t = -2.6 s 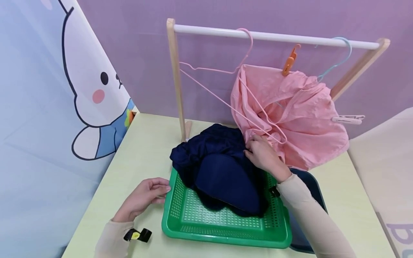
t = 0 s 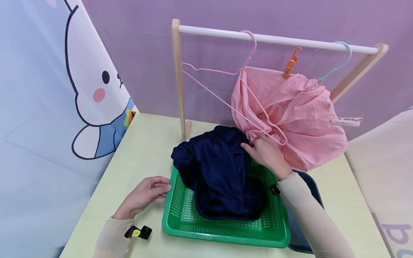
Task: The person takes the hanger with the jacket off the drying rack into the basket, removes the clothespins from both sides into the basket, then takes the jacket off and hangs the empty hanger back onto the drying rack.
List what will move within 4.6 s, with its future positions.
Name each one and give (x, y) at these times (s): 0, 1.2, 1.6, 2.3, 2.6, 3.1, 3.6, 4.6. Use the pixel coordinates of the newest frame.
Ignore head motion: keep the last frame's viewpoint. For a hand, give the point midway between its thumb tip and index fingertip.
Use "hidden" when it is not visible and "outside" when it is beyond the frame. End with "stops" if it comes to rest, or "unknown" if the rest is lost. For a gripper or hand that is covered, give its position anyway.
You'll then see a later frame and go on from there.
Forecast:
navy blue garment: (221, 172) (222, 173) (224, 175) (224, 175) (223, 175) (222, 177) (221, 179) (224, 182)
right hand: (247, 150) (249, 154) (261, 174) (252, 200) (245, 183) (210, 141) (192, 143) (214, 154)

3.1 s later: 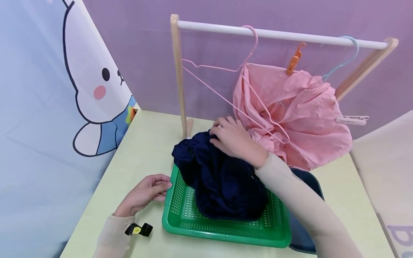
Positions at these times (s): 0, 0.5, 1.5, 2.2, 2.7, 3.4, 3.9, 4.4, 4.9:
right hand: (210, 139) (193, 141) (214, 153) (236, 185) (240, 177) (236, 141) (235, 142) (244, 152) (247, 191)

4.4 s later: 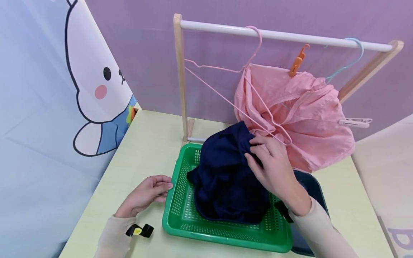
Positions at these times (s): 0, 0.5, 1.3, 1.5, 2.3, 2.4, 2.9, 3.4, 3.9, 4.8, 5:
navy blue garment: (229, 176) (227, 181) (228, 183) (228, 183) (229, 183) (229, 183) (230, 191) (233, 191) stops
left hand: (172, 187) (172, 186) (172, 187) (172, 187) (172, 187) (172, 187) (172, 187) (172, 187) (172, 187) (171, 177) (172, 176)
right hand: (246, 154) (249, 193) (249, 168) (247, 157) (243, 150) (244, 151) (253, 177) (262, 194) (264, 191) (270, 186) (271, 185)

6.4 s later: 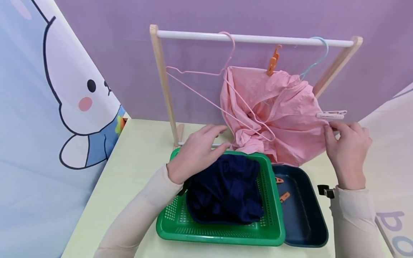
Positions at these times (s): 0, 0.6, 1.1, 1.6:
pink jacket: (275, 115) (280, 116) (287, 113) hidden
light blue hanger: (317, 61) (316, 58) (331, 50) hidden
white clothespin: (332, 115) (342, 111) (358, 108) hidden
right hand: (328, 123) (340, 121) (355, 118) unknown

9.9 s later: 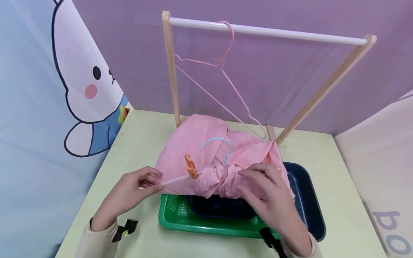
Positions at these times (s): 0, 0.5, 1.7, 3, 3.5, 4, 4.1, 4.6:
orange clothespin: (192, 168) (192, 168) (187, 179) (305, 170) (308, 179) hidden hidden hidden
right hand: (239, 181) (195, 171) (183, 180) (303, 175) (307, 183) (295, 181) (286, 182) (269, 185)

